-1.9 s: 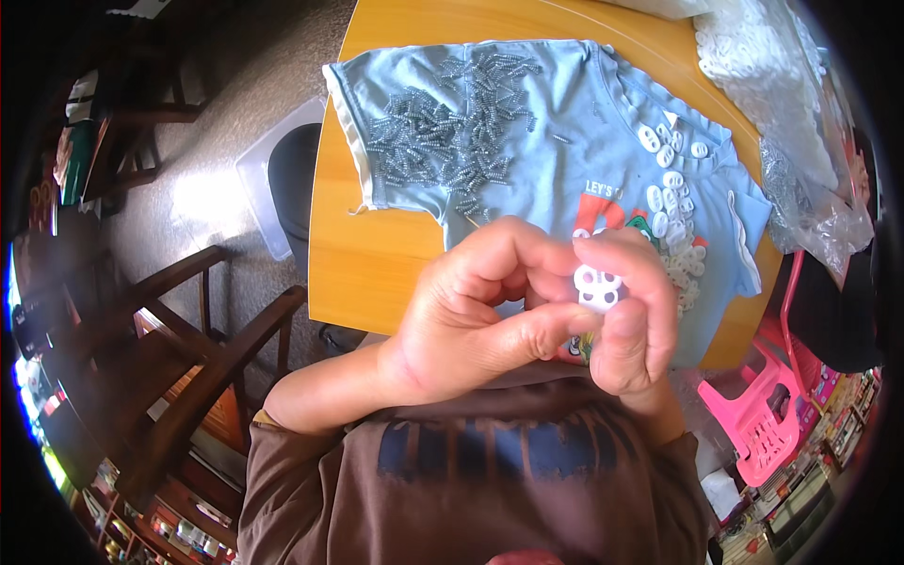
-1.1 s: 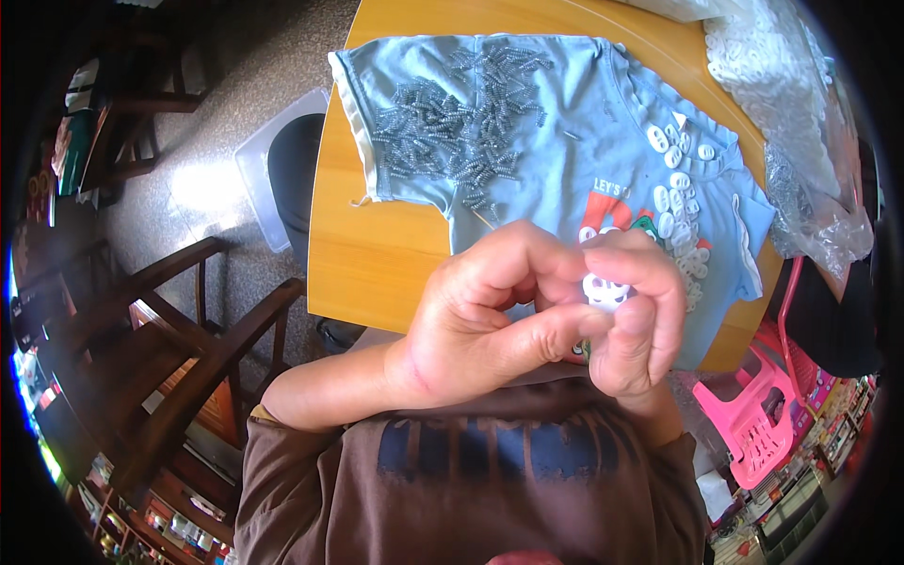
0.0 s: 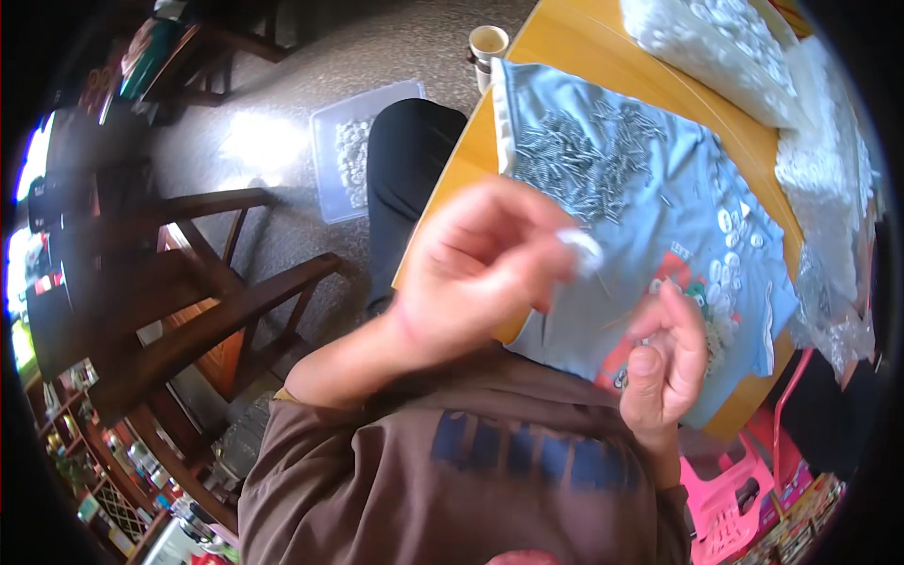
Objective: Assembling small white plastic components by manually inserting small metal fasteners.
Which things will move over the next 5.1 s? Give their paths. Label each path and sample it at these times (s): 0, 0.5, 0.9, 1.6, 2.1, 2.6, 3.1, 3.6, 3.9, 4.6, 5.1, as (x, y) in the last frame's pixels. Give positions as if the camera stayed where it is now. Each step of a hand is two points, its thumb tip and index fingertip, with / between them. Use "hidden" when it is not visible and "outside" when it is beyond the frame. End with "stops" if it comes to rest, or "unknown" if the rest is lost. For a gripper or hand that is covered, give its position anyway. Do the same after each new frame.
white plastic cord lock plunger: (734, 221) (734, 221) (734, 221) (734, 221) (734, 221) (733, 225) hidden hidden hidden (611, 273) (650, 262)
small metal spring: (665, 199) (665, 199) (665, 199) (665, 199) (665, 199) (665, 199) (665, 199) (665, 199) (665, 199) (669, 212) (663, 266)
left hand: (550, 244)/(550, 223) (289, 138)/(286, 131) (233, 136)/(230, 125) (660, 211)/(676, 200) (718, 224)/(726, 217) (727, 223)/(729, 213) (726, 218)/(733, 215) (651, 192)/(681, 178) (581, 301)/(627, 290) (594, 277)/(616, 258) (640, 268)/(648, 239)
right hand: (632, 353)/(657, 290) (639, 336)/(643, 306) (637, 337)/(638, 311) (595, 391)/(615, 375) (591, 388)/(603, 366) (592, 375)/(604, 355) (592, 365)/(605, 343) (620, 361)/(637, 343) (683, 275)/(698, 253) (681, 214)/(690, 219) (672, 283)/(685, 252)

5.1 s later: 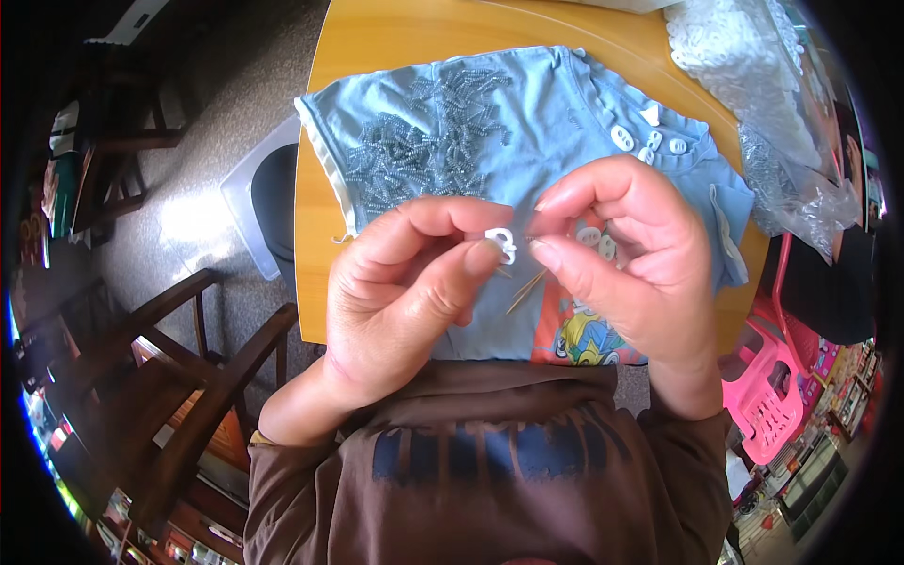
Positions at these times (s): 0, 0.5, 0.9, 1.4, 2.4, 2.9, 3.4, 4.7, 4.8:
white plastic cord lock plunger: (500, 244) (500, 246) (514, 253) (507, 252) (431, 234) (455, 247) (507, 269) (546, 266) (551, 268)
small metal spring: (528, 237) (515, 247) (521, 256) (519, 254) (448, 231) (466, 244) (522, 268) (559, 265) (562, 265)
white oval two-hole plastic shell: (589, 237) (589, 237) (589, 237) (589, 237) (589, 237) (584, 239) (606, 251) (580, 262) (574, 263)
left hand: (487, 257)/(493, 216) (490, 258)/(499, 224) (493, 270)/(501, 241) (492, 268)/(502, 239) (415, 237)/(415, 201) (444, 251)/(444, 219) (492, 277)/(499, 240) (536, 276)/(541, 249) (541, 281)/(545, 255)
right hand: (550, 250)/(551, 210) (539, 260)/(539, 218) (543, 253)/(544, 238) (539, 263)/(542, 228) (629, 218)/(625, 193) (598, 246)/(607, 237) (624, 249)/(602, 223) (593, 271)/(583, 245) (587, 276)/(578, 250)

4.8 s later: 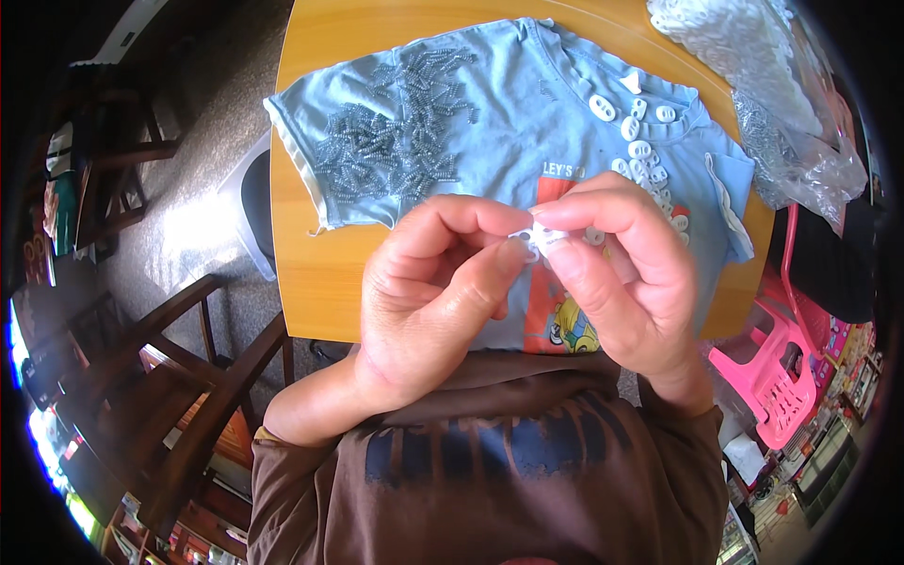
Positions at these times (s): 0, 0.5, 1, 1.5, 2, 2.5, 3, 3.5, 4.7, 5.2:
white plastic cord lock plunger: (525, 244) (536, 252) (551, 274) (565, 292) (567, 304) (542, 285) (247, 252) hidden hidden hidden
white oval two-hole plastic shell: (548, 236) (550, 240) (559, 261) (569, 281) (570, 299) (548, 281) (257, 241) hidden hidden hidden
left hand: (514, 259)/(517, 230) (522, 275)/(521, 196) (525, 307)/(539, 235) (542, 319)/(530, 281) (547, 333)/(538, 297) (527, 313)/(529, 269) (247, 269)/(232, 251) (153, 259)/(158, 258) (423, 194)/(433, 169) (433, 139)/(452, 114)
right hand: (565, 250)/(550, 222) (557, 275)/(542, 203) (543, 292)/(548, 220) (568, 303)/(546, 243) (575, 317)/(553, 265) (548, 309)/(526, 237) (572, 272)/(567, 195) (660, 252)/(637, 214) (707, 220)/(688, 178) (680, 213)/(673, 182)

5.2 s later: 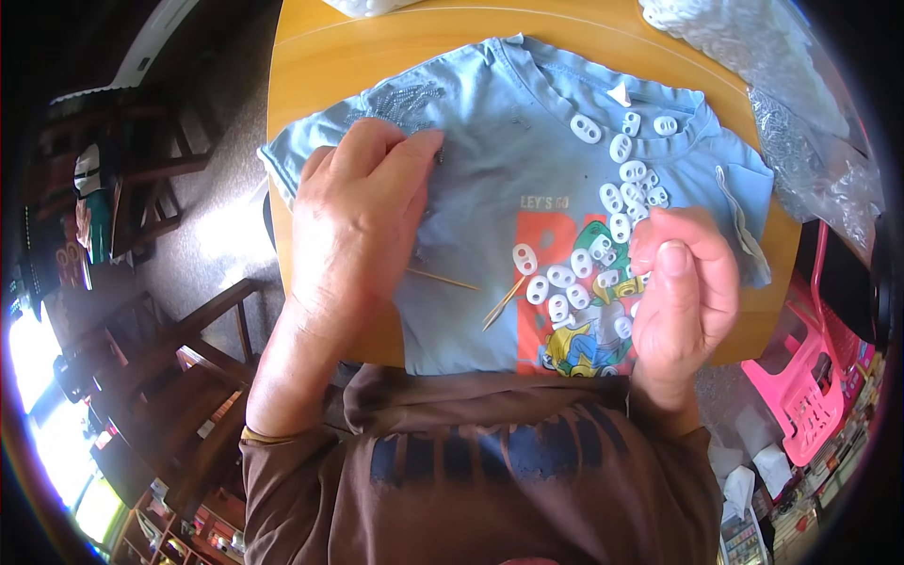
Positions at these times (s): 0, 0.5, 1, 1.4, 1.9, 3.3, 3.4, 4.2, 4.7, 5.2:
pile of metal springs: (388, 113) (388, 113) (388, 113) (374, 141) (410, 169) (388, 170) stops
left hand: (413, 177)/(426, 152) (440, 162)/(454, 141) (394, 179)/(403, 153) (449, 219)/(463, 181) (454, 246)/(436, 152) (356, 41)/(361, 27) (358, 40)/(363, 27) (392, 20)/(387, 12) (383, 22)/(395, 19) (539, 213)/(568, 212)
right hand: (667, 250)/(659, 215) (654, 249)/(644, 218) (639, 245)/(630, 218) (630, 246)/(618, 221) (618, 239)/(613, 213) (583, 242)/(581, 219) (583, 241)/(582, 218) (579, 243)/(578, 219) (586, 249)/(588, 229) (624, 260)/(602, 240)

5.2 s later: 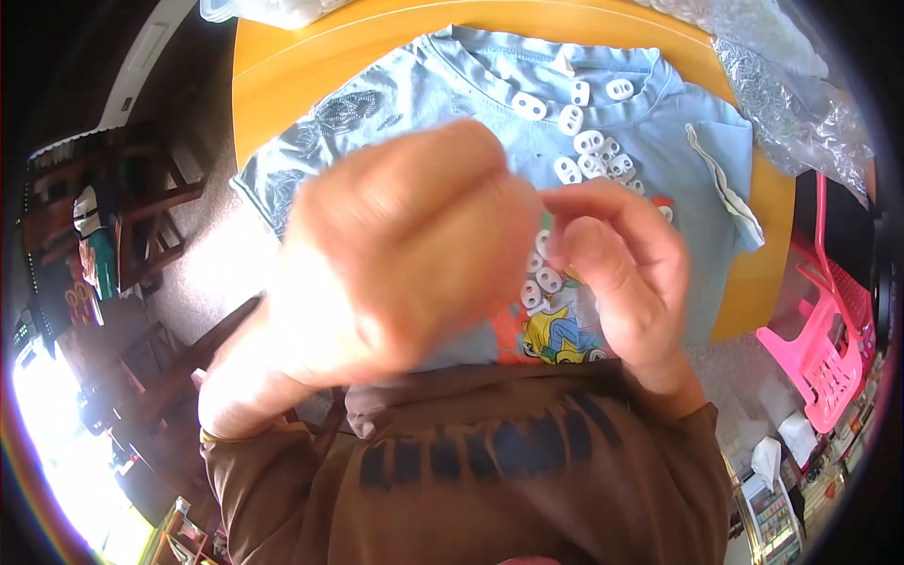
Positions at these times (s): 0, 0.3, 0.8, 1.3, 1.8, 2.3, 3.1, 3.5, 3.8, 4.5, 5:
white plastic cord lock plunger: hidden hidden hidden hidden hidden hidden (525, 285) (526, 280) (526, 276) (523, 290) (499, 290)
small metal spring: hidden hidden (571, 224) (683, 198) (734, 194) (677, 206) (529, 285) (531, 282) (531, 278) (523, 286) (518, 292)
left hand: (473, 197)/(495, 191) (515, 226)/(548, 206) (452, 293)/(492, 265) (465, 315)/(474, 302) (532, 242)/(555, 215) (554, 244)/(563, 228) (496, 300)/(504, 270) (495, 297)/(503, 266) (498, 294)/(502, 263) (497, 299)/(510, 282) (483, 301)/(474, 274)
right hand: (573, 233)/(550, 215) (590, 227)/(553, 213) (597, 231)/(574, 216) (710, 203)/(672, 199) (759, 214)/(732, 199) (702, 220)/(674, 202) (551, 298)/(541, 284) (551, 291)/(541, 278) (550, 285)/(547, 277) (535, 284)/(537, 283) (527, 299)/(523, 282)

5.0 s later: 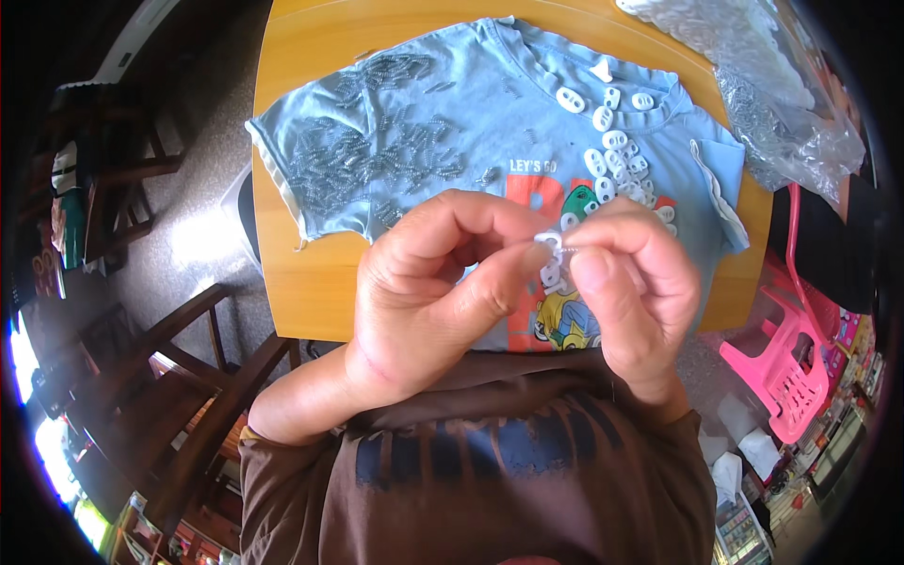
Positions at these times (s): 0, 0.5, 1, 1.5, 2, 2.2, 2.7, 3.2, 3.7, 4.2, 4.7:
white oval two-hole plastic shell: (515, 218) (515, 218) (515, 218) (512, 218) (516, 231) (517, 233) (510, 255) (502, 259) (497, 248) (498, 257) (500, 278)
white plastic cord lock plunger: (549, 247) (550, 232) (456, 252) (415, 259) (415, 259) (435, 258) (455, 252) (472, 253) (482, 253) (491, 272) (495, 291)
small metal spring: (568, 250) (522, 250) (476, 250) (433, 257) (433, 255) (455, 256) (477, 251) (489, 255) hidden hidden hidden
left hand: (532, 258)/(527, 230) (522, 249)/(523, 229) (441, 256)/(435, 236) (394, 258)/(394, 247) (395, 263)/(397, 241) (414, 262)/(421, 228) (437, 260)/(444, 230) (458, 266)/(460, 238) (473, 275)/(475, 237) (465, 297)/(470, 214) (470, 318)/(481, 238)
right hand: (575, 258)/(572, 242) (559, 236)/(561, 238) (544, 249)/(551, 221) (529, 224)/(535, 208) (523, 239)/(523, 207) (536, 232)/(512, 202) (536, 261)/(508, 226) (531, 262)/(495, 232) (515, 253)/(507, 205) (502, 291)/(487, 207) (497, 313)/(478, 227)

